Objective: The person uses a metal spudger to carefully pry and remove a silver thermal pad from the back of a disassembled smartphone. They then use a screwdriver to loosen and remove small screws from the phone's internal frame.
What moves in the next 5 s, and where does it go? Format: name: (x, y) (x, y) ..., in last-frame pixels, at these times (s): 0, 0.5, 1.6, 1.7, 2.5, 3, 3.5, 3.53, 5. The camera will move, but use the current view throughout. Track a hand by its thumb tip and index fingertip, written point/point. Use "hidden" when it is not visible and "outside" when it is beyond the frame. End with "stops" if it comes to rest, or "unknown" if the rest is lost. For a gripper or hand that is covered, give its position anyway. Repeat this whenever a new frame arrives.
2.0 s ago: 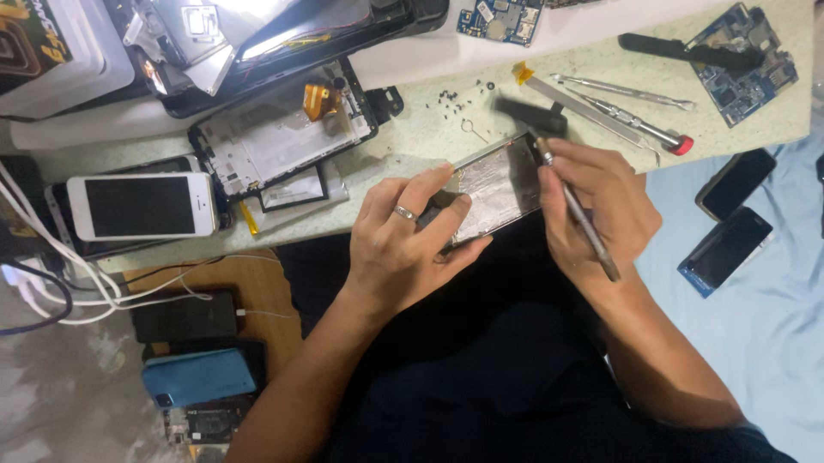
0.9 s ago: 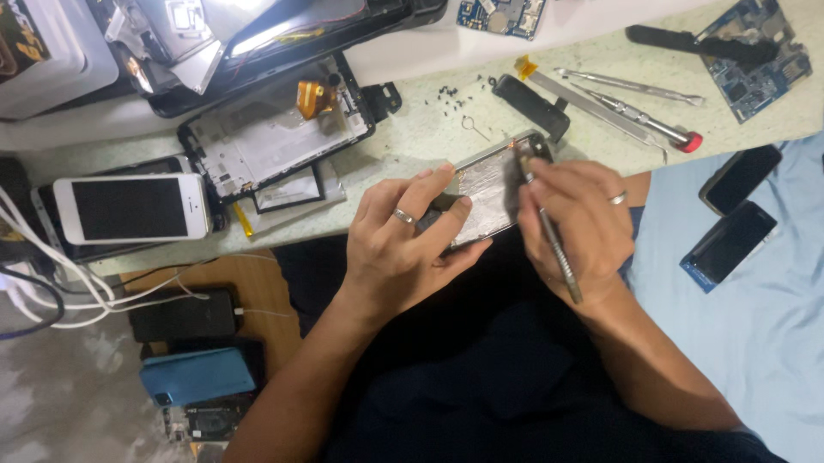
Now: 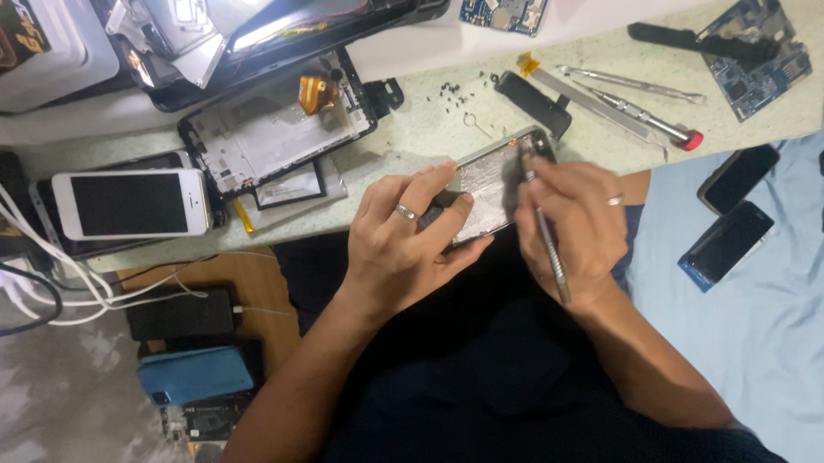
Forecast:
metal spudger with ribbed grip: (546, 231) (533, 239) (560, 248) (646, 240) (636, 96) (575, 96) stops
precision screwdriver with red cap: (648, 120) (648, 120) (648, 120) (648, 120) (648, 120) (677, 106) (558, 186) (556, 185) (503, 169)
left hand: (484, 238)/(465, 200) (483, 237)/(466, 202) (484, 239)/(460, 208) (482, 241)/(460, 211) stops
right hand: (521, 185)/(538, 191) (514, 197)/(527, 200) (546, 181)/(554, 189) (607, 156)/(622, 160) (677, 107)/(696, 101) (701, 129)/(711, 110) (584, 169)/(598, 153) (584, 168)/(598, 153) (524, 172)/(527, 127)

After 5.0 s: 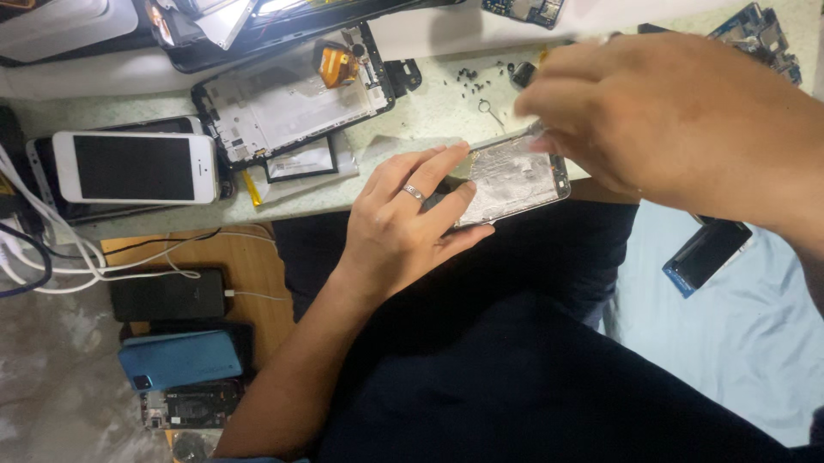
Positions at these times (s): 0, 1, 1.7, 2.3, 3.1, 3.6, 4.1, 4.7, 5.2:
disassembled smartphone frame with silver pad: (497, 181) (495, 184) (491, 177) (453, 245) (439, 191) (470, 169) (471, 168) stops
precision screwdriver with red cap: (541, 127) hidden (566, 161) (472, 197) (510, 180) (545, 141) (595, 154) (588, 151) (579, 136)
left hand: (486, 230)/(466, 194) (485, 232)/(466, 194) (457, 218)/(467, 183) (449, 257)/(464, 249) (457, 219)/(474, 187) (462, 201)/(474, 164) (489, 213)/(476, 153) (473, 222)/(460, 159) (472, 204)/(465, 159)
right hand: (536, 153)/(541, 110) (571, 199)/(537, 133) (575, 196)/(574, 181) (483, 222)/(483, 206) (521, 211)/(525, 189) (558, 166)/(563, 155) (603, 164)/(608, 150) (602, 159)/(611, 144) (572, 148)/(594, 136)

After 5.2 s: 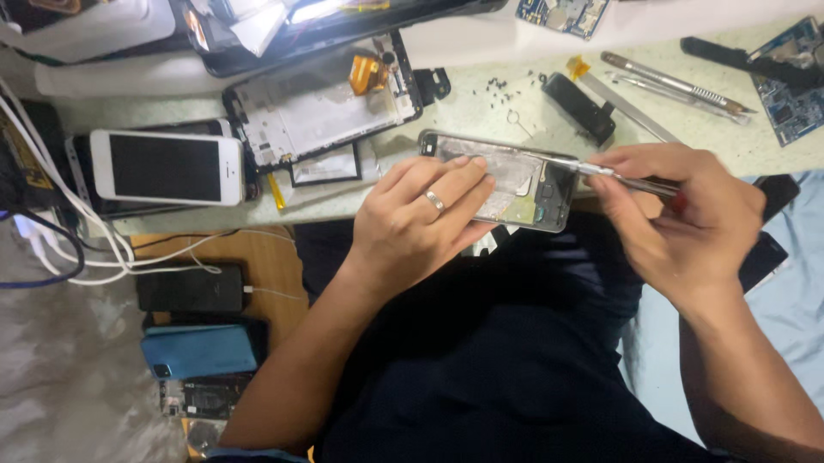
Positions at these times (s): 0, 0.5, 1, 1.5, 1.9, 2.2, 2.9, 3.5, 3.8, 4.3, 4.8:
precision screwdriver with red cap: (613, 176) (603, 164) (584, 161) (568, 158) (556, 147) hidden hidden hidden hidden hidden hidden
left hand: (492, 222)/(488, 178) (494, 223)/(490, 178) (494, 224)/(491, 175) (494, 231)/(507, 146) (489, 232)/(508, 163) (491, 229)/(505, 171) (491, 228)/(503, 171) (494, 225)/(505, 172) (492, 225)/(502, 170) (489, 225)/(493, 171) (484, 217)/(482, 171)
right hand: (599, 172)/(623, 162) (579, 165)/(598, 156) (571, 177)/(555, 158) (606, 172)/(608, 177) (576, 162)/(581, 142) (540, 158)/(549, 135) (538, 150)/(564, 128) (551, 158)/(554, 139) (558, 150)/(608, 139) (551, 150)/(562, 103) (542, 131)/(562, 110)

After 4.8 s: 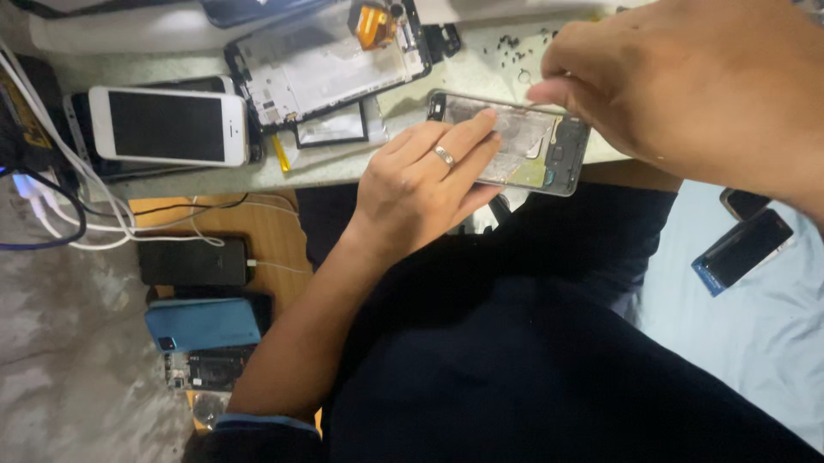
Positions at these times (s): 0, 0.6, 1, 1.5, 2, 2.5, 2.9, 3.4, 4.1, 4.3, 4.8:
precision screwdriver with red cap: hidden hidden hidden (580, 110) (573, 114) (576, 102) (573, 107) (571, 112) (523, 109) (525, 104) (533, 91)
left hand: (495, 188)/(495, 140) (494, 190)/(491, 146) (492, 191)/(491, 146) (493, 192)/(486, 152) (493, 188)/(478, 148) stops
right hand: (559, 98)/(580, 76) (560, 134)/(553, 86) (556, 155)/(553, 98) (594, 123)/(601, 108) (563, 115)/(572, 111) (566, 100)/(577, 89) (568, 113)/(577, 109) (564, 115)/(572, 112) (560, 112)/(552, 114) (530, 102)/(543, 95) (556, 104)/(558, 90)

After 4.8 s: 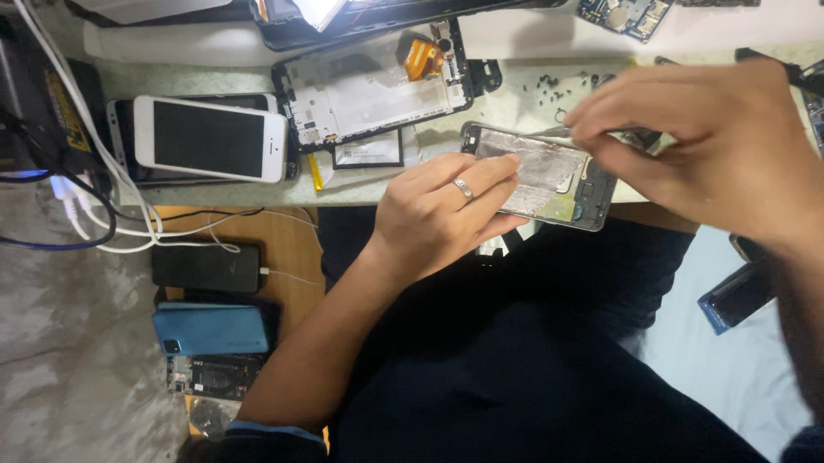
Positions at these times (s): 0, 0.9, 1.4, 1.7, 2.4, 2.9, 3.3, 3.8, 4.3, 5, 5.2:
precision screwdriver with red cap: (566, 130) (594, 156) (593, 158) (594, 158) (594, 154) (551, 138) (591, 116) (598, 118) (581, 130) (592, 127) (588, 127)
left hand: (519, 215)/(508, 182) (519, 217)/(507, 181) (520, 217)/(509, 182) (519, 219)/(509, 183) (517, 218)/(505, 184) (517, 219)/(506, 186) (496, 210)/(502, 174) (499, 212)/(504, 174) (498, 213)/(493, 186) (504, 212)/(497, 185) (506, 211)/(499, 184)
right hand: (588, 144)/(592, 131) (592, 158)/(600, 154) (588, 158)/(597, 156) (586, 157)/(597, 151) (591, 156)/(599, 151) (574, 153)/(577, 140) (567, 132)/(612, 87) (569, 126)/(615, 90) (565, 140)/(594, 113) (571, 134)/(609, 110) (565, 135)/(606, 110)

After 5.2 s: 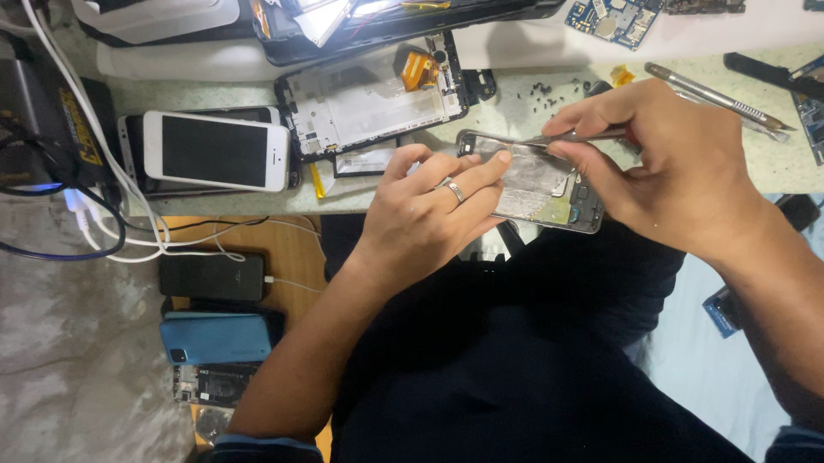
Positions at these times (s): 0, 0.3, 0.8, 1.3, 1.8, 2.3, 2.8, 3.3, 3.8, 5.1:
disassembled smartphone frame with silver pad: (529, 181) (530, 180) (532, 182) (532, 183) (532, 181) (529, 180) (530, 181) (531, 182) (531, 188) (559, 200)
precision screwdriver with red cap: (577, 136) (571, 136) (528, 140) (539, 130) (551, 125) (545, 128) (545, 134) (544, 141) (693, 115) (722, 140)
left hand: (503, 219)/(494, 193) (501, 220)/(494, 190) (500, 221)/(495, 191) (500, 220)/(496, 191) (500, 218)/(494, 190) (500, 217)/(493, 189) (500, 215)/(494, 188) (504, 218)/(494, 189) (498, 179)/(495, 161) (533, 246)/(540, 152)
right hand: (556, 144)/(593, 120) (552, 151)/(572, 120) (537, 151)/(533, 126) (524, 160)/(526, 103) (548, 153)/(544, 107) (541, 159)/(532, 109) (583, 176)/(539, 149) (552, 166)/(543, 130) (695, 125)/(733, 108) (602, 212)/(637, 151)

